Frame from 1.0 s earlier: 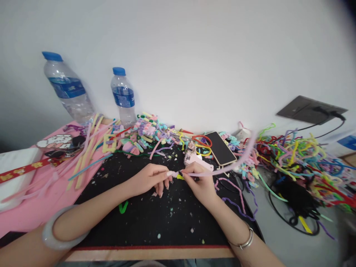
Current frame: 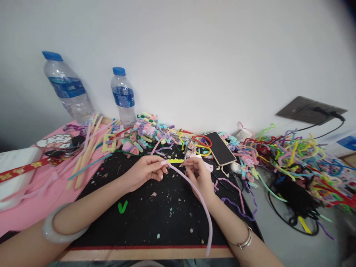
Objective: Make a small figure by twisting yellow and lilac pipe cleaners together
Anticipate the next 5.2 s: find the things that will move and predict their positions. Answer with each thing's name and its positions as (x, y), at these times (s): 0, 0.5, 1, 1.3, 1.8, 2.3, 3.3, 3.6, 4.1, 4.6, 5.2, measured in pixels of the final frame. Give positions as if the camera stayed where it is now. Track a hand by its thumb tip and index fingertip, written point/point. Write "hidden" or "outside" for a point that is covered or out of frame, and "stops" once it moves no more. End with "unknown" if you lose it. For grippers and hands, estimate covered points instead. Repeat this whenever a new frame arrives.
twisted lilac and yellow pipe cleaners: (173, 167) (176, 177) stops
pale pink hot glue gun: (194, 156) (194, 156) (194, 156) (194, 156) (194, 158) (205, 152) (193, 164) (194, 164) (194, 164) (204, 155) (194, 155)
left hand: (167, 163)/(167, 169) (173, 175)/(170, 183) (171, 171)/(173, 171) (173, 174)/(174, 177) (169, 170)/(172, 171) (168, 168)/(170, 169) (168, 169)/(169, 170) stops
right hand: (187, 168)/(185, 163) (181, 175)/(182, 181) (182, 172)/(183, 179) (180, 174)/(179, 178) (197, 166)/(198, 153) (198, 158)/(198, 158) (190, 173)/(184, 164) (190, 173)/(184, 164) (190, 172)/(185, 163) (197, 160)/(196, 158) (196, 162)/(198, 146)

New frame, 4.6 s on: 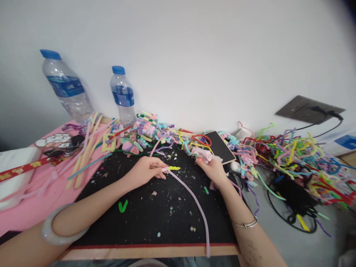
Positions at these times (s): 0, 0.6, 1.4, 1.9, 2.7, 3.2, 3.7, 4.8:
pale pink hot glue gun: (204, 154) (194, 154) stops
left hand: (168, 169)/(169, 171) (169, 169)/(170, 171) (171, 172)/(172, 173) (172, 170)/(173, 169) (172, 175)/(172, 174) (174, 175)/(173, 175) (173, 173)/(174, 175) (172, 173)/(174, 173)
right hand: (197, 159)/(196, 157) (196, 161)/(198, 145) (178, 177)/(176, 177) (183, 171)/(181, 172) (182, 173)/(180, 175) (181, 174)/(176, 177) (180, 174)/(178, 178) (180, 173)/(179, 179)

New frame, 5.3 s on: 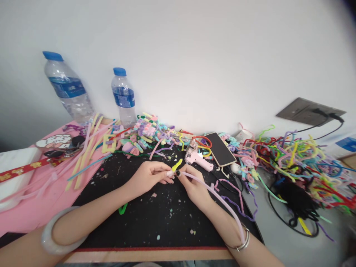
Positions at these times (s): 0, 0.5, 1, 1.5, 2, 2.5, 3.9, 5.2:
twisted lilac and yellow pipe cleaners: (175, 172) (175, 174) (175, 172) (175, 173) (175, 177) (178, 184) stops
left hand: (172, 173)/(174, 173) (173, 174)/(174, 176) (172, 172)/(174, 173) (172, 173)/(173, 173) (171, 172)/(172, 174) (173, 186)/(172, 190) (176, 186)/(174, 189) (174, 188)/(173, 194)
right hand: (180, 172)/(180, 180) (181, 176)/(177, 182) (181, 173)/(178, 182) (181, 176)/(178, 188) (181, 182)/(173, 183) (180, 181)/(181, 187) (180, 174)/(184, 180) (180, 173)/(185, 181)

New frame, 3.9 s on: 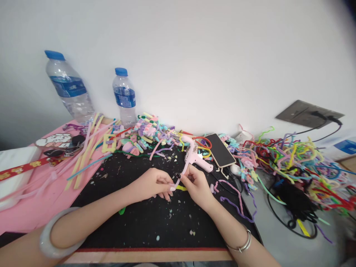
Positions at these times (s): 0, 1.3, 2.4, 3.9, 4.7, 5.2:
twisted lilac and yellow pipe cleaners: (177, 183) (177, 184) (178, 181) (177, 172) (174, 172) (174, 174)
left hand: (176, 186)/(173, 190) (174, 188)/(173, 194) (175, 182)/(174, 188) (173, 172)/(174, 178) (170, 170)/(169, 176) (169, 170)/(167, 177)
right hand: (180, 175)/(184, 181) (180, 174)/(185, 182) (183, 169)/(187, 175) (181, 176)/(177, 174) (201, 162)/(200, 153) (195, 171)/(194, 166)

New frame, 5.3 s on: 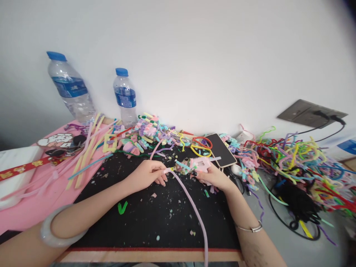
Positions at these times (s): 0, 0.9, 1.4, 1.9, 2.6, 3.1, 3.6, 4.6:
pale pink hot glue gun: (199, 164) (197, 165) (197, 165) (197, 165) (196, 165) (200, 164) (201, 155) (191, 154)
right hand: (195, 173)/(192, 168) (194, 175)/(190, 169) (194, 174)/(192, 171) (193, 174)/(193, 172) (193, 174)/(192, 171) (195, 172)/(193, 167) (202, 161)/(199, 152) (184, 177)/(187, 162)

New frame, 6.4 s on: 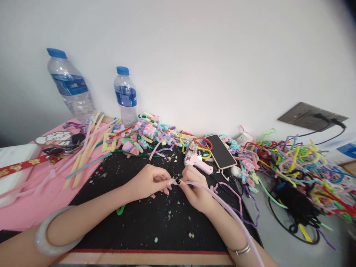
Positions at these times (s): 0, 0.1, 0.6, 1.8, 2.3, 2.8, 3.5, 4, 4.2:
twisted lilac and yellow pipe cleaners: (176, 182) (176, 183) (177, 190) (178, 171) (175, 170) (173, 170) (172, 167) (172, 186) (165, 205)
left hand: (173, 182)/(172, 187) (173, 184)/(171, 189) (173, 192)/(172, 198) (172, 172)/(171, 180) (170, 168)/(172, 171) (169, 169)/(171, 170) (167, 164)/(169, 165) (168, 181)/(168, 185) (165, 199)/(164, 202)
right hand: (180, 180)/(184, 188) (181, 179)/(185, 187) (179, 179)/(185, 186) (187, 171)/(186, 171) (183, 176)/(180, 175) (180, 179)/(177, 178) (182, 175)/(180, 166) (196, 164)/(200, 153) (195, 167)/(197, 156)

